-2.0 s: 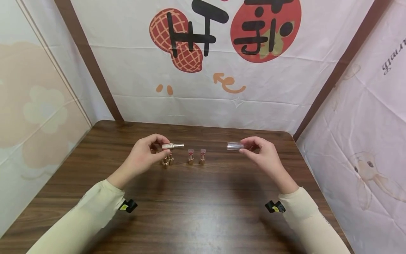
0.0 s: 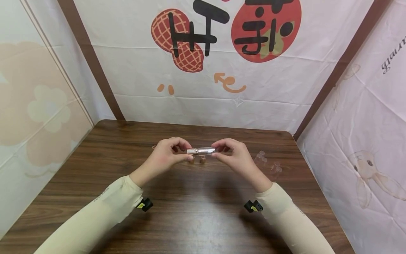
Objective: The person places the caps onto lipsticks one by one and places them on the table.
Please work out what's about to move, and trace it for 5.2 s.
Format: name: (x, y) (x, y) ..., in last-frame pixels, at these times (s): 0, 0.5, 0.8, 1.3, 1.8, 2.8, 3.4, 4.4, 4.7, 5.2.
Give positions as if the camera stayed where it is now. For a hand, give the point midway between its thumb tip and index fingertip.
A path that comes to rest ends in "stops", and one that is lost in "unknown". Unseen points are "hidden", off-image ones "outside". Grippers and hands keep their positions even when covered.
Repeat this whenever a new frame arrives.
gold lipstick tube: (197, 151) (197, 150) (196, 150) (198, 149) (206, 147) (216, 155) (215, 158) stops
clear lipstick cap: (207, 151) (204, 150) (203, 149) (204, 148) (209, 143) (217, 150) stops
left hand: (184, 154) (183, 154) (183, 153) (185, 153) (175, 151) (146, 147) (147, 149) (149, 154) (149, 153) (144, 150)
right hand: (204, 151) (201, 151) (200, 150) (201, 148) (205, 139) (206, 148) (207, 151) (231, 148) (244, 150) (259, 156)

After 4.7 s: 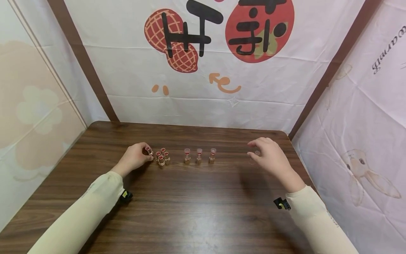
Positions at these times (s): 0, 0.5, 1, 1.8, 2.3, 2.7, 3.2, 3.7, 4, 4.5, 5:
gold lipstick tube: (149, 152) (145, 148) (145, 150) (156, 153) (160, 151) (165, 151) (172, 151) (180, 153) (181, 154) (188, 158) (190, 158)
clear lipstick cap: hidden hidden hidden (272, 167) (263, 153) (248, 153) (232, 153) (216, 153) (212, 154) (205, 157) (199, 159)
left hand: (143, 155) (139, 152) (139, 154) (144, 156) (149, 153) (154, 154) (160, 153) (167, 157) (168, 157) (176, 160) (179, 161)
right hand: (239, 150) (254, 156) (265, 167) (268, 168) (259, 152) (245, 152) (228, 152) (213, 152) (209, 153) (202, 157) (198, 158)

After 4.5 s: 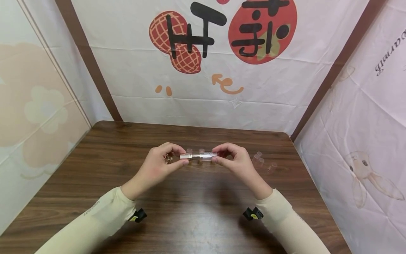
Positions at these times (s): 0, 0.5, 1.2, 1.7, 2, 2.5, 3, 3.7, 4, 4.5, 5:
gold lipstick tube: (191, 157) (193, 157) (193, 157) (192, 153) (193, 154) (194, 154) (198, 163) (202, 165) stops
clear lipstick cap: (208, 156) (202, 157) (200, 157) (201, 152) (198, 151) (199, 149) (201, 157) (203, 159) stops
left hand: (179, 159) (181, 160) (181, 159) (180, 155) (182, 158) (177, 159) (155, 149) (147, 148) (149, 153) (153, 156) (153, 157)
right hand: (204, 156) (200, 158) (197, 157) (197, 153) (195, 151) (194, 148) (192, 156) (192, 159) stops

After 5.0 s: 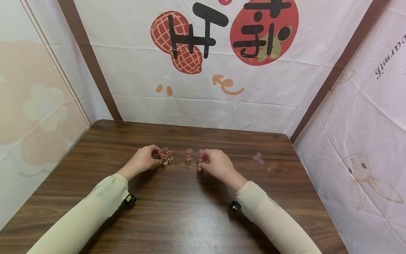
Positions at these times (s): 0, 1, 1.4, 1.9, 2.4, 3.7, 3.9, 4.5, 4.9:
gold lipstick tube: (161, 155) (159, 156) (156, 155) (151, 153) (151, 149) (162, 144) (163, 144) (174, 147) (179, 149)
clear lipstick cap: (271, 169) hidden hidden (271, 168) (271, 168) (257, 146) (253, 147) (236, 150) (227, 151)
left hand: (153, 156) (152, 159) (150, 158) (144, 155) (145, 153) (151, 147) (152, 147) (162, 149) (167, 151)
right hand: (192, 162) (237, 150) (259, 159) (262, 164) (262, 167) (253, 146) (248, 147) (232, 152) (223, 152)

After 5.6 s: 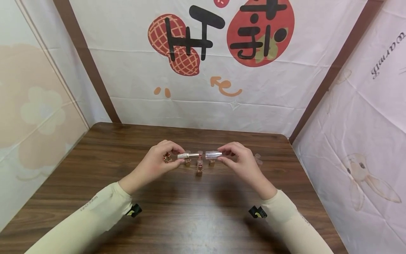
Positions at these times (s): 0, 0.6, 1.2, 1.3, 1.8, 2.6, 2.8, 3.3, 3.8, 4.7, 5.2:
gold lipstick tube: (188, 155) (192, 158) (195, 161) (195, 161) (195, 162) (213, 164) (215, 168) stops
clear lipstick cap: (214, 155) (208, 158) (204, 160) (204, 160) (203, 161) (217, 159) (217, 162) stops
left hand: (176, 158) (181, 160) (183, 163) (184, 163) (185, 164) (161, 151) (153, 151) (153, 163) (155, 164) (157, 166) (155, 164)
right hand: (211, 156) (204, 159) (200, 161) (201, 161) (199, 163) (209, 158) (208, 161) (207, 165) (226, 155) (251, 162) (255, 158)

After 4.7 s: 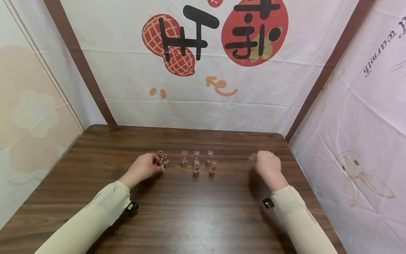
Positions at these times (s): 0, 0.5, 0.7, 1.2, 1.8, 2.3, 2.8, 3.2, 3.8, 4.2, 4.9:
gold lipstick tube: (160, 163) (158, 162) (155, 158) (166, 156) (180, 162) (185, 161) (189, 160) (193, 158) (191, 158) stops
clear lipstick cap: (255, 163) (256, 161) (259, 158) (231, 151) (214, 156) (205, 156) (203, 157) (202, 157) (199, 157) stops
left hand: (154, 167) (151, 165) (148, 161) (157, 160) (170, 164) (177, 164) (179, 163) (182, 161) (181, 160) stops
right hand: (248, 162) (251, 157) (256, 154) (227, 151) (211, 156) (203, 156) (199, 158) (199, 158) (196, 158) stops

